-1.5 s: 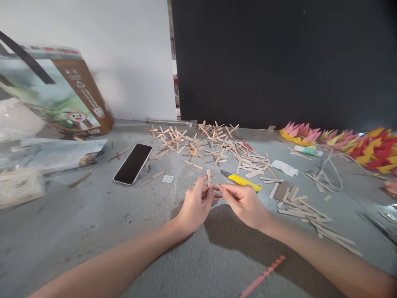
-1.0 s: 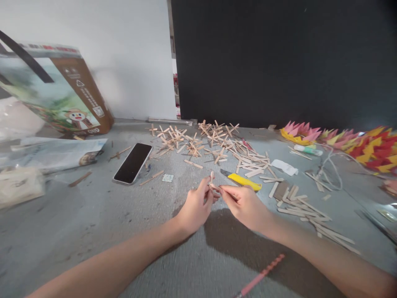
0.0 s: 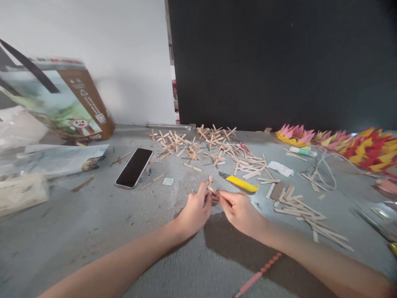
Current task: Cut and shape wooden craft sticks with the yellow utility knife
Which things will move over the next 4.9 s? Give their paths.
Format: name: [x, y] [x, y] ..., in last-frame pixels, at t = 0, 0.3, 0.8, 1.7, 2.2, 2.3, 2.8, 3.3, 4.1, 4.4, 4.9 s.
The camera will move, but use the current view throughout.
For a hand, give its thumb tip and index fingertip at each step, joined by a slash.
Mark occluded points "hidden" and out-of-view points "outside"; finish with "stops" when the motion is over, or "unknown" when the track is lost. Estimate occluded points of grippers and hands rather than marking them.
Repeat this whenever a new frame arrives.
yellow utility knife: [240, 183] [240, 183] [240, 183] [231, 180] [235, 188] [232, 188] [253, 204] [250, 211] [250, 214] [248, 214] [244, 218]
wooden craft stick: [210, 184] [211, 185] [199, 183] [208, 178] [206, 176] [205, 176] [213, 180] [214, 188] [214, 181] [217, 183] [217, 183]
wooden craft stick: [213, 191] [214, 191] [213, 195] [205, 206] [201, 213] [201, 213] hidden hidden hidden hidden hidden
left hand: [212, 195]/[216, 183] [214, 195]/[217, 183] [207, 186]/[207, 177] [210, 181]/[207, 187] [208, 181]/[206, 185] [208, 181]/[206, 185] [208, 183]/[209, 189] [213, 187]/[215, 192] [215, 188]/[214, 200] [216, 192]/[216, 202] [216, 194]/[215, 204]
right hand: [220, 197]/[229, 208] [220, 195]/[231, 207] [220, 202]/[221, 213] [230, 181]/[232, 181] [238, 182]/[230, 183] [239, 183]/[228, 181] [232, 192]/[234, 186] [231, 200]/[225, 191] [231, 202]/[227, 192] [229, 202]/[226, 193] [227, 204]/[224, 196]

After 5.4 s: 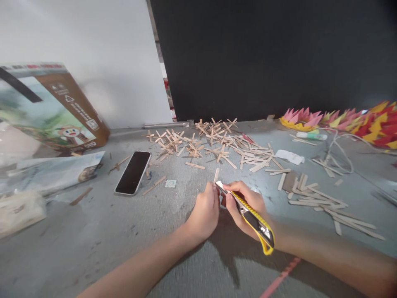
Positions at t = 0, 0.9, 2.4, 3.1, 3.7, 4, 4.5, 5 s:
yellow utility knife: [249, 216] [249, 211] [248, 206] [252, 195] [261, 195] [238, 206] [234, 202] [230, 196]
wooden craft stick: [216, 179] [207, 175] [211, 176] [212, 175] [212, 176] [215, 177] stops
left hand: [218, 189]/[216, 200] [213, 181]/[212, 195] [216, 183]/[216, 195] [218, 182]/[215, 194] [216, 180]/[215, 192] [220, 185]/[216, 197] [221, 188]/[219, 197] [223, 193]/[221, 197]
right hand: [226, 198]/[224, 192] [226, 193]/[224, 186] [226, 189]/[223, 187] [228, 183]/[225, 184] [240, 178]/[233, 176] [227, 184]/[217, 175] [222, 188]/[215, 186] [220, 186]/[219, 187]

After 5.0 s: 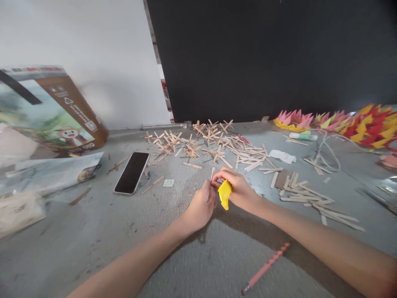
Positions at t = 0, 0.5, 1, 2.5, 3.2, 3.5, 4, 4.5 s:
yellow utility knife: [225, 194] [221, 197] [249, 196] [240, 205] [240, 199] [232, 203] [241, 195] [243, 198]
wooden craft stick: [213, 175] [213, 175] [209, 173] [212, 174] [208, 173] [206, 171] [205, 171] [206, 174]
left hand: [219, 190]/[217, 195] [221, 195]/[219, 196] [212, 179]/[214, 192] [210, 182]/[210, 195] [211, 182]/[210, 193] [209, 181]/[208, 192] [207, 176]/[207, 190] [211, 177]/[206, 192]
right hand: [216, 184]/[214, 185] [217, 187]/[214, 186] [229, 180]/[225, 180] [220, 191]/[218, 186] [219, 186]/[217, 183] [216, 190]/[211, 183] [223, 183]/[222, 174] [223, 187]/[221, 179]

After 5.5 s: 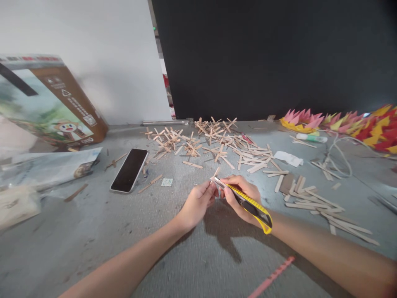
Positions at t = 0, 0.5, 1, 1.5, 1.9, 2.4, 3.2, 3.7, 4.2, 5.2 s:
yellow utility knife: [247, 204] [247, 203] [245, 205] [242, 209] [241, 209] [242, 204] [245, 201] [240, 209] [252, 210] [254, 188]
left hand: [217, 183]/[216, 196] [214, 184]/[219, 194] [212, 180]/[213, 195] [210, 181]/[209, 196] [210, 181]/[209, 196] [209, 180]/[211, 194] [210, 178]/[210, 194] [213, 179]/[209, 193] [216, 182]/[212, 198] [215, 183]/[210, 197]
right hand: [225, 190]/[221, 184] [226, 189]/[223, 183] [224, 191]/[222, 184] [222, 192]/[221, 190] [220, 191]/[220, 190] [221, 187]/[220, 186] [223, 184]/[222, 183] [221, 193]/[218, 187] [226, 195]/[223, 190] [232, 180]/[229, 183]

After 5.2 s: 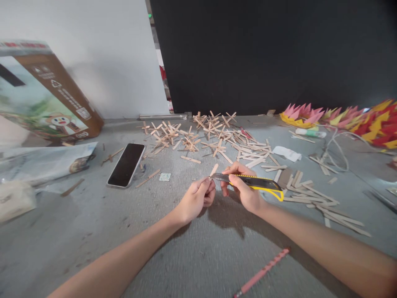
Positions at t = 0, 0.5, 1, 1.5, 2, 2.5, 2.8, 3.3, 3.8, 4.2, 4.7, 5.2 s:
yellow utility knife: [251, 183] [250, 182] [253, 189] [246, 197] [246, 199] [247, 199] [249, 192] [244, 187] [244, 191] [243, 198] [242, 199] [237, 207]
wooden craft stick: [213, 172] [212, 172] [209, 171] [208, 170] [208, 171] [212, 170] [208, 169] [199, 166] [203, 166] [208, 169] stops
left hand: [213, 178]/[208, 192] [212, 178]/[208, 192] [211, 176]/[208, 191] [211, 177]/[210, 190] [212, 177]/[210, 191] [213, 179]/[212, 193] [211, 174]/[209, 188] [206, 170]/[203, 178] [206, 171]/[204, 184] [208, 176]/[208, 190] stops
right hand: [230, 175]/[227, 178] [228, 174]/[225, 175] [231, 176]/[228, 175] [223, 185]/[220, 182] [223, 186]/[221, 183] [224, 186]/[221, 183] [226, 184]/[223, 183] [224, 174]/[223, 170] [223, 179]/[222, 173] [222, 186]/[219, 180] [221, 187]/[218, 181] [218, 190]/[214, 185]

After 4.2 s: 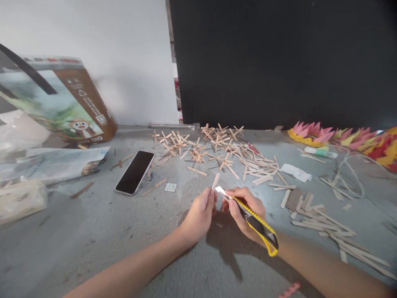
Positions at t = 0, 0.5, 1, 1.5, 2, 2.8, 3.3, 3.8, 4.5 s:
yellow utility knife: [252, 219] [250, 220] [245, 229] [247, 222] [250, 216] [243, 224] [249, 216] [249, 210] [241, 224]
right hand: [230, 203]/[227, 196] [229, 204]/[226, 198] [226, 207]/[222, 202] [227, 200]/[224, 200] [229, 200]/[226, 198] [223, 207]/[221, 200] [227, 198]/[224, 197] [228, 197]/[225, 195] [226, 206]/[215, 194]

